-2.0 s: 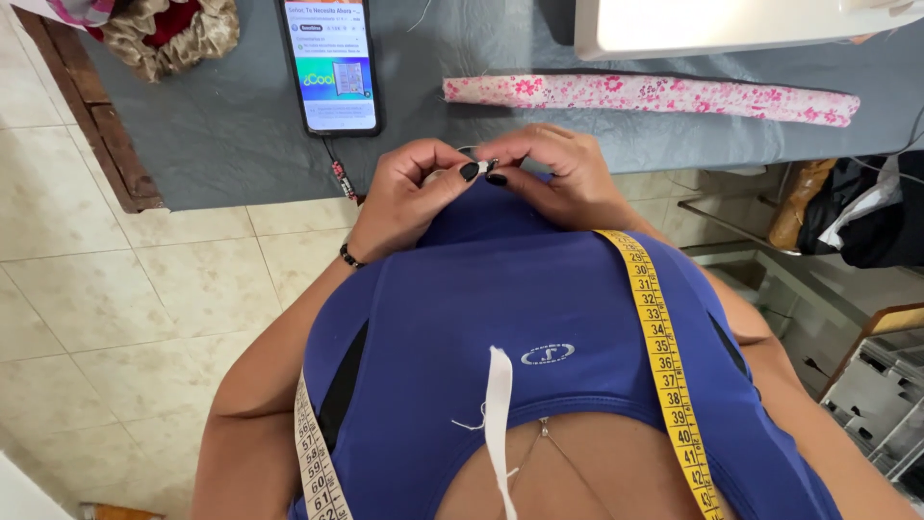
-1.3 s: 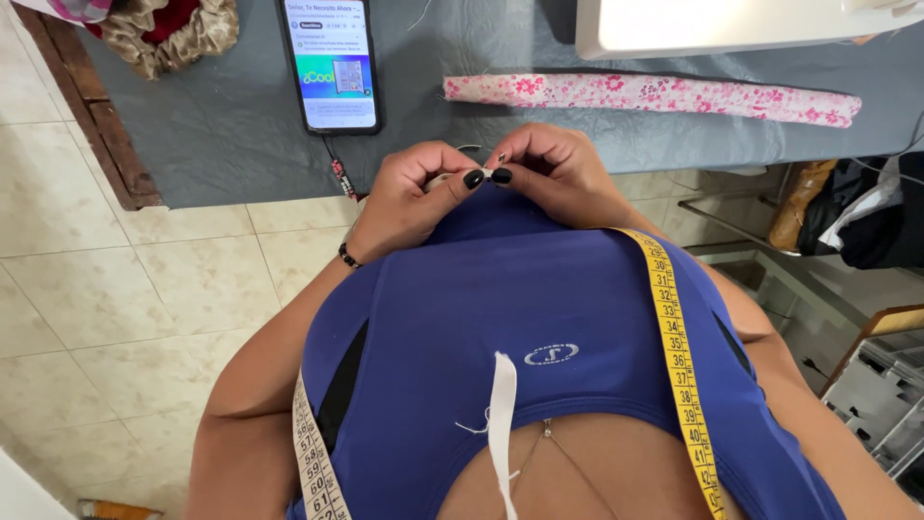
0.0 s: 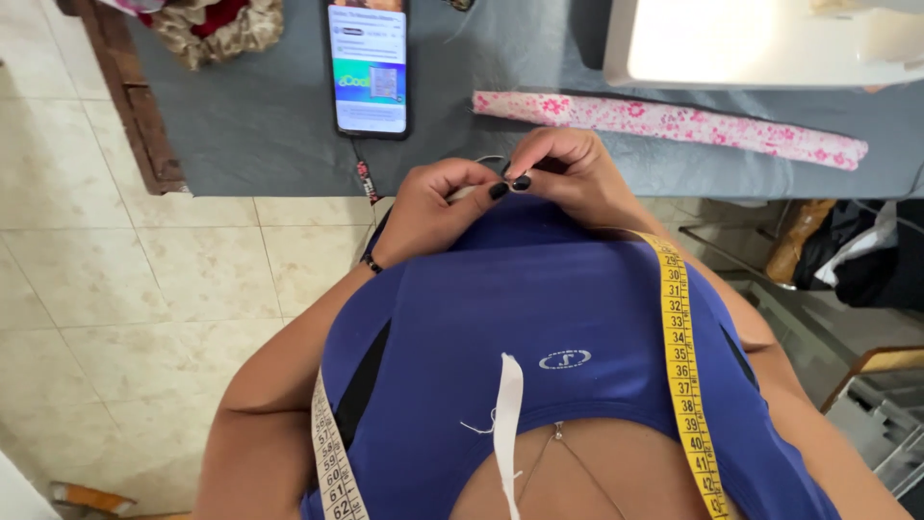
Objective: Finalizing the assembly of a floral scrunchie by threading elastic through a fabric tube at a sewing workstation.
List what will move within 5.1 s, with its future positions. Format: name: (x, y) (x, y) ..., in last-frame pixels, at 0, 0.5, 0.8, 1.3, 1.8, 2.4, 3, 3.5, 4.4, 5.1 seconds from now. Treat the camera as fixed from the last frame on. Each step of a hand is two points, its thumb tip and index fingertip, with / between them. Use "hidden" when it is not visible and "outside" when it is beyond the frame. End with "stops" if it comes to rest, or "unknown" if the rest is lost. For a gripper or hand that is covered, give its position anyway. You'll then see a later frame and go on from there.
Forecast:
white elastic with safety pin: (498, 179) (394, 168) (395, 168) (437, 154) (472, 179) (474, 172) (486, 174) (479, 170) (471, 167) (456, 173)
left hand: (500, 186)/(503, 182) (356, 159)/(363, 163) (363, 157)/(367, 164) (424, 147)/(431, 138) (467, 173)/(477, 161) (475, 176)/(477, 163) (483, 180)/(482, 172) (475, 176)/(475, 173) (463, 159)/(458, 154) (466, 173)/(462, 185)
right hand: (514, 181)/(511, 172) (441, 83)/(417, 36) (432, 83)/(409, 41) (449, 178)/(444, 119) (482, 167)/(475, 163) (479, 181)/(477, 156) (490, 173)/(487, 164) (484, 179)/(479, 164) (471, 159)/(477, 146) (467, 163)/(458, 164)

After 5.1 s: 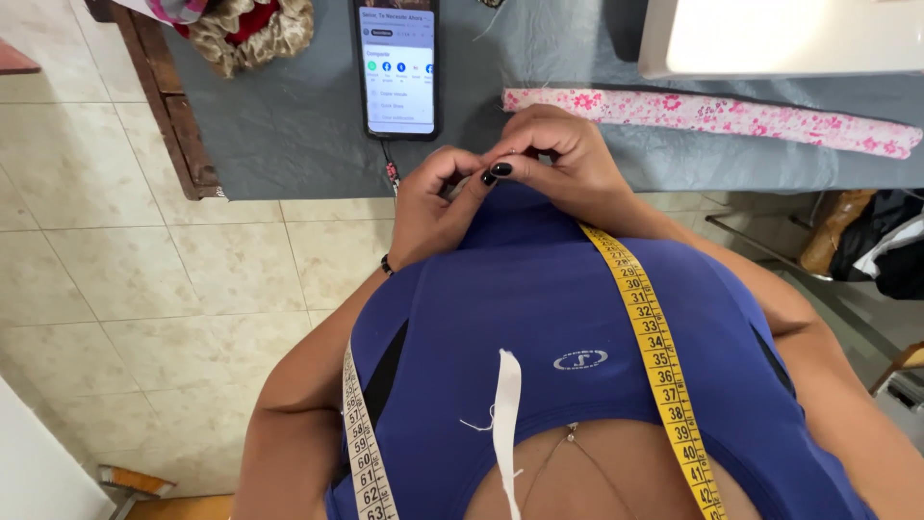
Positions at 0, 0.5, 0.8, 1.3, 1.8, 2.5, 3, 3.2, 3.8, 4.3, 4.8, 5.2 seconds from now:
pink floral fabric tube: (715, 114) (715, 114) (715, 114) (715, 114) (715, 114) (597, 104) (618, 114) (569, 129) (570, 125) (575, 119) (586, 120) (566, 129)
white elastic with safety pin: (484, 170) (474, 157) (477, 156) (602, 162) (753, 190) (834, 151) (814, 151) (804, 138) (815, 153) hidden hidden hidden
left hand: (493, 170)/(489, 182) (406, 130)/(360, 68) (413, 125)/(365, 64) (584, 157)/(606, 150) (750, 165)/(781, 162) (751, 138)/(779, 113) (764, 145)/(781, 135) (760, 139)/(767, 133) (779, 128)/(828, 98) (798, 136)/(771, 141) (807, 126)/(822, 122) (780, 162)/(758, 157)
right hand: (495, 160)/(485, 160) (516, 125)/(504, 137) (528, 124)/(513, 136) (588, 183)/(618, 157) (770, 195)/(769, 180) (847, 159)/(848, 156) (822, 143)/(820, 142) (787, 126)/(800, 129) (794, 137)/(810, 139) (830, 139)/(821, 138) (802, 148)/(820, 146) (797, 159)/(801, 159)

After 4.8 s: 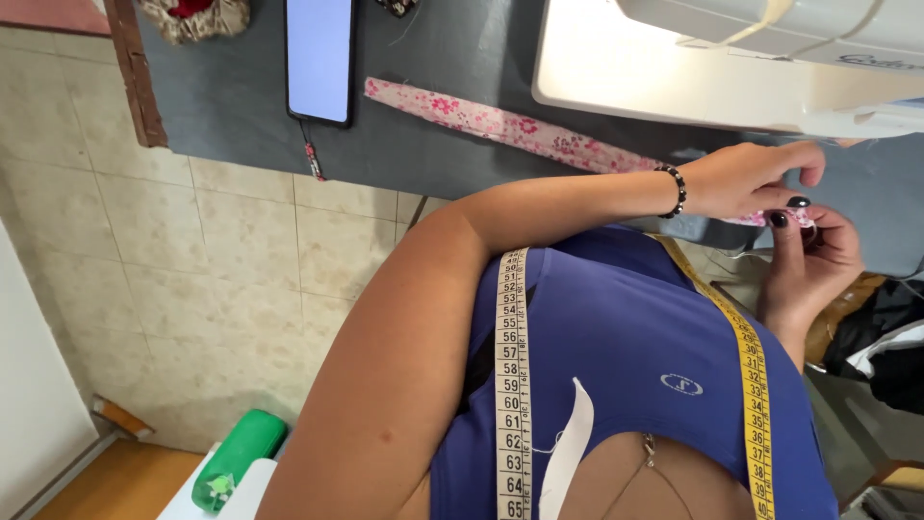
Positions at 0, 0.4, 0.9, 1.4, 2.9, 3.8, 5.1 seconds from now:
pink floral fabric tube: (577, 149) (550, 153) (524, 148) (521, 145) (499, 156) stops
left hand: (789, 190)/(803, 188) (749, 219)/(732, 211) (720, 202)/(665, 194) (673, 184)/(649, 190) (332, 84)/(293, 22) (350, 142)/(339, 105) (340, 140)/(317, 101)
right hand: (783, 212)/(802, 213) (770, 220)/(775, 220) (720, 226)/(734, 204) (698, 189)/(697, 184) (622, 201)/(639, 199) (610, 196)/(627, 195) (617, 199)/(632, 200)

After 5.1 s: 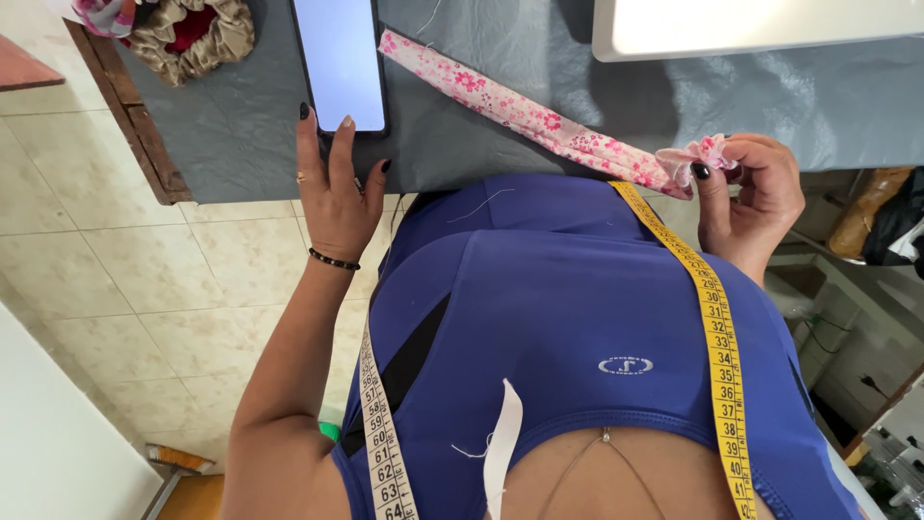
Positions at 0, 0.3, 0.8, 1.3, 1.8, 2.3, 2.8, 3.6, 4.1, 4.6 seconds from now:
left hand: (379, 158)/(348, 123) (383, 156)/(360, 123) (401, 156)/(382, 116) (369, 126)/(311, 73) (388, 135)/(322, 81) (386, 153)/(355, 121) (384, 150)/(342, 109) (346, 34)/outside (342, 37)/outside (342, 37)/outside

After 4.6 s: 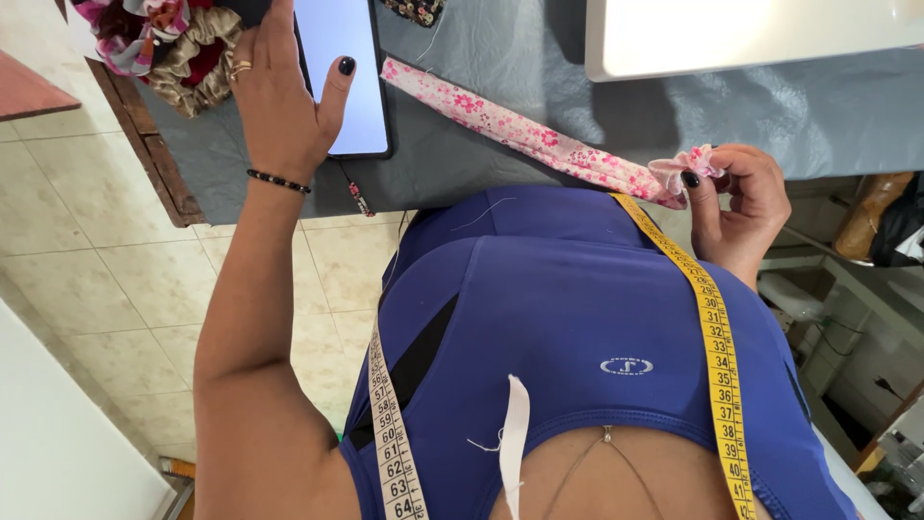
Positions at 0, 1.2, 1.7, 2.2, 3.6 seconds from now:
pink floral fabric tube: (552, 146) (549, 143) (552, 142) (551, 141) (667, 114)
left hand: (341, 63)/outside (396, 184)/(377, 148) (397, 184)/(378, 146) (398, 184)/(377, 146) (434, 151)/(429, 126)
right hand: (696, 168)/(710, 164) (693, 168)/(708, 163) (694, 170)/(710, 166) (696, 166)/(712, 162) outside

